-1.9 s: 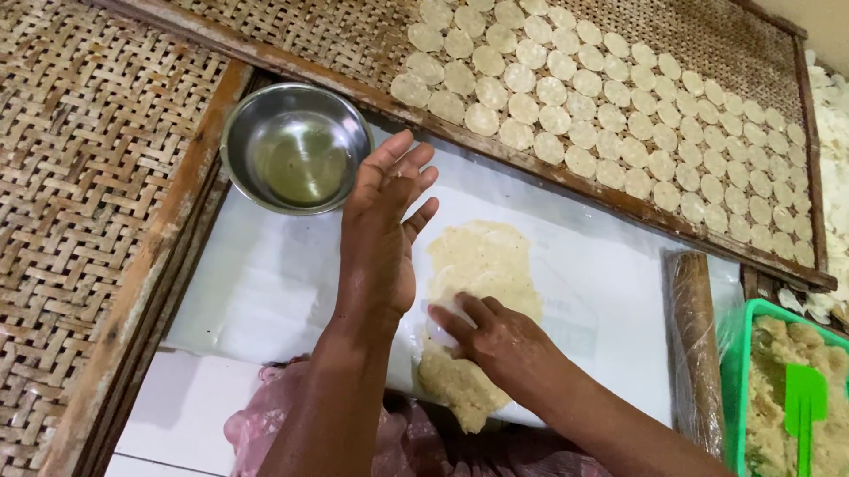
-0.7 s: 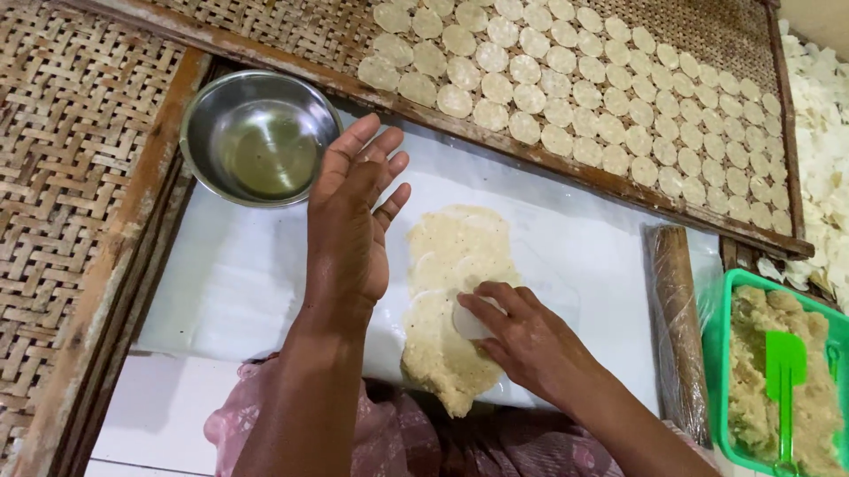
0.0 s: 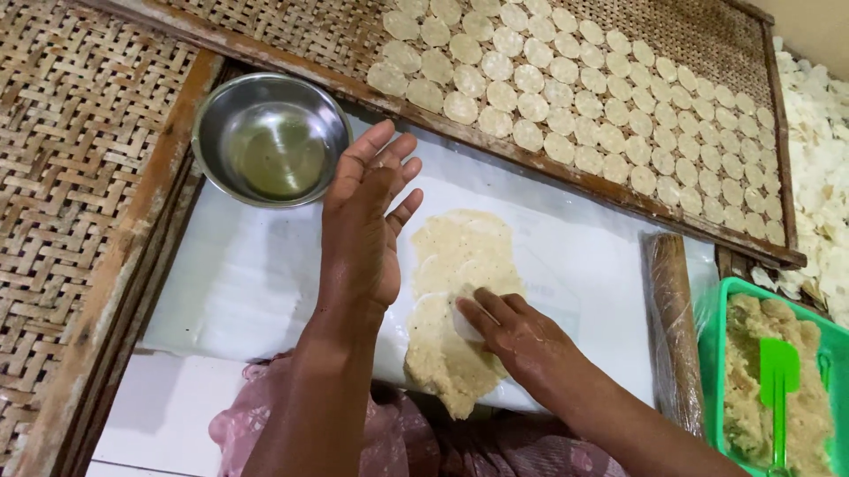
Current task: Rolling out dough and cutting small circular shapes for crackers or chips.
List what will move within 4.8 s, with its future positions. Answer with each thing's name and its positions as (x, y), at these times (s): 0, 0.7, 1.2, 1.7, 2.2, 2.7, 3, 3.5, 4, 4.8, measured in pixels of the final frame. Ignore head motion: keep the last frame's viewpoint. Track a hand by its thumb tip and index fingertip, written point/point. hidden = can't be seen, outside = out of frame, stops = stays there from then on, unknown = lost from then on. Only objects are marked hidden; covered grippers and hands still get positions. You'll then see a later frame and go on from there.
small translucent plastic cutter cup: (471, 322) (472, 315) (471, 317) (604, 275) (516, 303) (507, 302) stops
right hand: (487, 348)/(464, 300) (493, 350)/(455, 325) (464, 342)/(472, 291) (613, 302)/(611, 249) (538, 332)/(509, 286) (523, 334)/(500, 287) (521, 326)/(497, 285) (520, 329)/(497, 285) (515, 342)/(495, 291) (516, 336)/(499, 292)

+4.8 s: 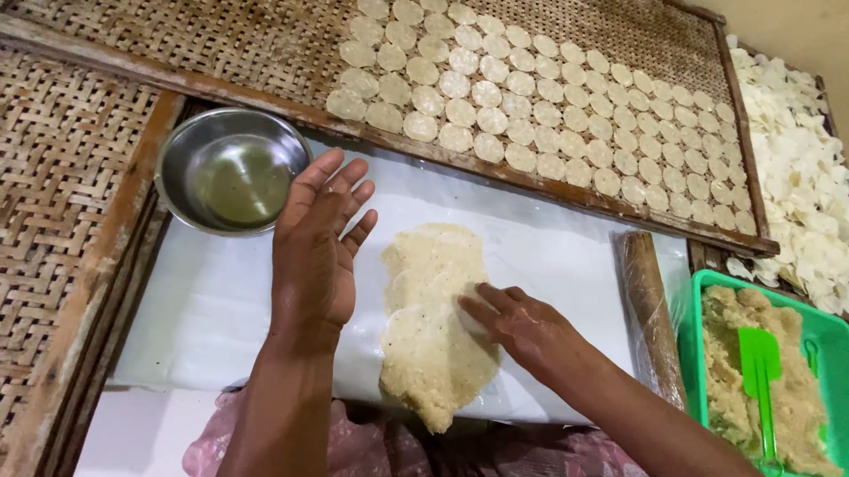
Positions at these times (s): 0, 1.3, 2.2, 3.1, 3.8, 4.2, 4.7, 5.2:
small translucent plastic cutter cup: (476, 314) hidden hidden (560, 337) stops
small scrap of dough: hidden hidden hidden hidden (488, 259) (479, 259) (495, 254) (499, 238)
left hand: (345, 192)/(337, 153) (335, 183)/(362, 190) (342, 180)/(371, 191) (348, 179)/(371, 189) (356, 180)/(372, 191) (354, 182)/(372, 193) (362, 175)/(374, 190) (363, 176)/(374, 190)
right hand: (488, 345)/(468, 303) (449, 241)/(453, 241) (443, 237)/(445, 227) (474, 243)/(467, 236) (499, 267)/(502, 260) (490, 266)/(482, 255) (501, 257)/(498, 251) (503, 241)/(503, 228)

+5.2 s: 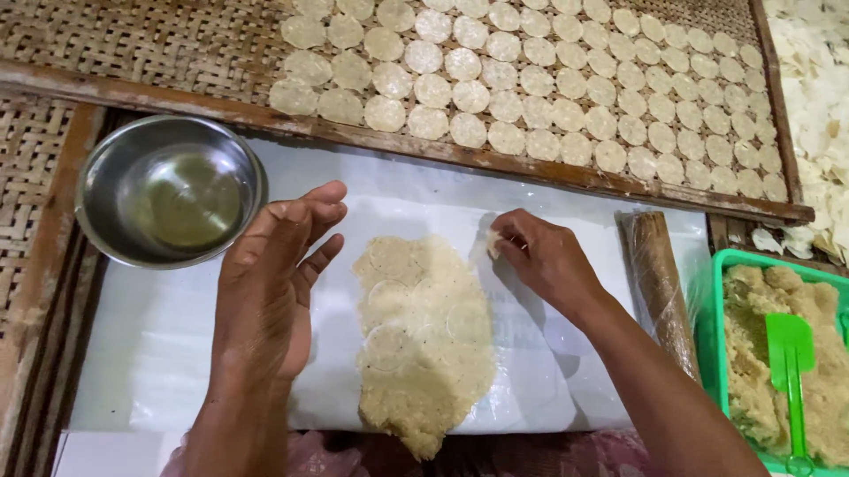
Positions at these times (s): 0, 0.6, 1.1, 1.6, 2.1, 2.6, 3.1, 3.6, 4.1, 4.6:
small scrap of dough: (492, 244) (457, 276) (473, 283) (490, 260) (499, 275) (494, 260) hidden hidden hidden hidden
right hand: (497, 248)/(497, 231) (463, 287)/(467, 277) (477, 296)/(486, 287) (500, 268)/(492, 255) (505, 276)/(513, 268) (502, 273)/(514, 270) (473, 303)/(469, 293) (469, 300)/(471, 295) (472, 301)/(468, 275) (464, 302)/(470, 296)

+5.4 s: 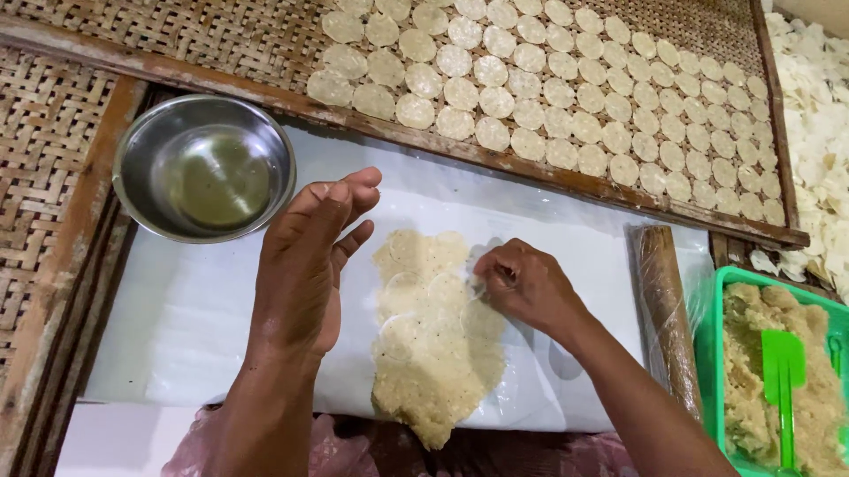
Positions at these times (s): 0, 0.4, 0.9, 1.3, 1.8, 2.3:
small scrap of dough: (478, 281) (507, 270) (473, 257) (515, 258) (512, 264) (499, 299)
right hand: (495, 282)/(482, 278) (529, 257)/(516, 249) (487, 262)/(478, 251) (516, 265)/(513, 262) (543, 258)/(523, 242) (517, 296)/(512, 253)

